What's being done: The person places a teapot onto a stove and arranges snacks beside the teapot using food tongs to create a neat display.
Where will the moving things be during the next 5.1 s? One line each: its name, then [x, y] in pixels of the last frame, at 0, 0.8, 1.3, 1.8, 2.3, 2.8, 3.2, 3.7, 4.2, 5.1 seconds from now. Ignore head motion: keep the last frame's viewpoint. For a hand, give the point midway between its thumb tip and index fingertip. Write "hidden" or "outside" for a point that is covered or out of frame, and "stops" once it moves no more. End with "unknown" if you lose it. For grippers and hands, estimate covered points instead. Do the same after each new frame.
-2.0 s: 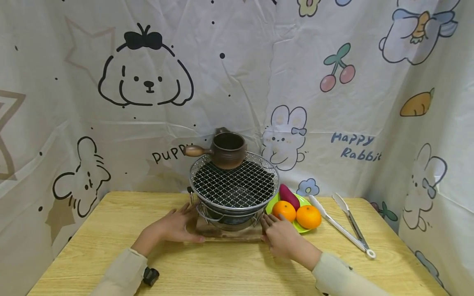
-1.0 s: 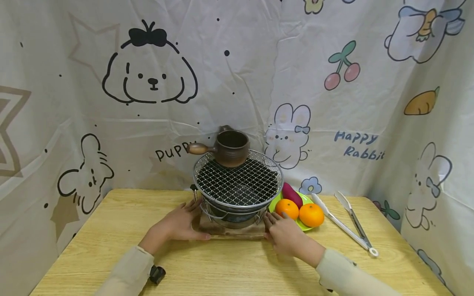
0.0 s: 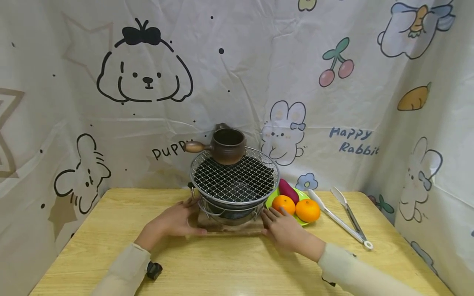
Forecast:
right hand: [261, 220] [272, 212] [303, 186] [326, 188] [330, 198] [331, 201] [332, 205] [333, 208] stops

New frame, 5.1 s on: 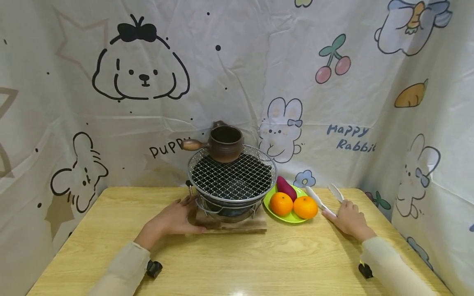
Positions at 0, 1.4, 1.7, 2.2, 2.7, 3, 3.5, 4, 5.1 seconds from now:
white and metal food tongs: [336, 210] [336, 209] [336, 209] [337, 210] [336, 210] [336, 210] [336, 210] [336, 210] [343, 193]
right hand: [331, 207] [331, 207] [331, 207] [331, 207] [332, 207] [331, 207] [331, 208] [332, 207] [337, 190]

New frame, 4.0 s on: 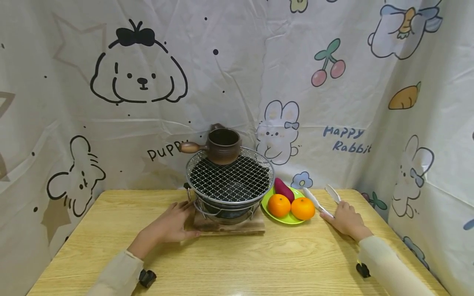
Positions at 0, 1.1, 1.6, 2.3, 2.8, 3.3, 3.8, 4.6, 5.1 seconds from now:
white and metal food tongs: [333, 210] [339, 193] [333, 184] [320, 178] [314, 177] [309, 178] [310, 178] [310, 185] [307, 187]
right hand: [329, 208] [334, 191] [329, 181] [315, 178] [309, 179] [305, 184] [303, 182] [302, 188] [300, 190]

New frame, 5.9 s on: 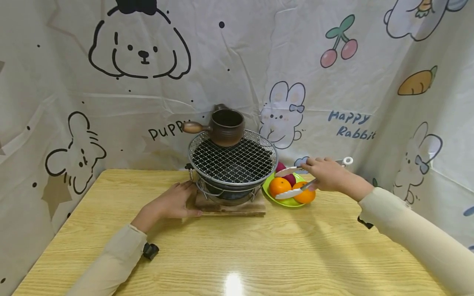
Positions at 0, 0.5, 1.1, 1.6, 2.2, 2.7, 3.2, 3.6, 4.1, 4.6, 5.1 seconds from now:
white and metal food tongs: [309, 175] [310, 175] [309, 173] [312, 170] [315, 166] [320, 161] [326, 152] [328, 145] [331, 138] [331, 131] [322, 128]
orange mandarin: [280, 188] [280, 188] [279, 184] [280, 179] [282, 172] [288, 164] [291, 152] [291, 140] [293, 131] [290, 120] [280, 117]
right hand: [302, 177] [302, 178] [302, 176] [304, 173] [308, 167] [314, 161] [318, 153] [321, 145] [323, 140] [324, 132] [316, 129]

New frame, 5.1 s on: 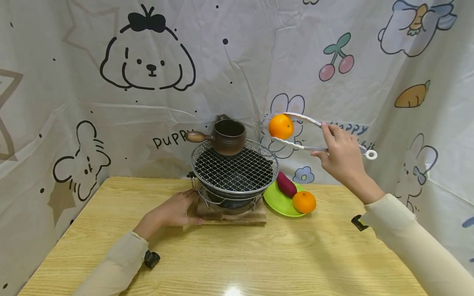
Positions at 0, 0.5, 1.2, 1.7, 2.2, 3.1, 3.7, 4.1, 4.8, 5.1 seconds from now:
white and metal food tongs: [321, 137] [316, 140] [309, 145] [306, 145] [303, 145] [305, 144] [303, 145] [301, 146] stops
orange mandarin: [281, 127] [276, 130] [269, 140] [266, 143] [264, 145] [265, 144] [264, 146] [262, 147] stops
right hand: [315, 138] [309, 141] [303, 146] [299, 147] [297, 147] [299, 146] [298, 147] [295, 148] stops

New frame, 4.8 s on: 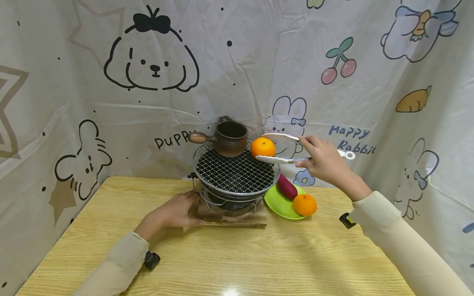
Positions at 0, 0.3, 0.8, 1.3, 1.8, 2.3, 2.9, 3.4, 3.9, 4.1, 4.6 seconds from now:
white and metal food tongs: [301, 150] [299, 149] [299, 152] [298, 152] [297, 152] [296, 154] [296, 154] [301, 154] [307, 154] [312, 153] [327, 154]
right hand: [295, 151] [295, 150] [293, 152] [292, 152] [292, 152] [291, 153] [291, 153] [296, 154] [302, 154] [307, 154] [322, 155]

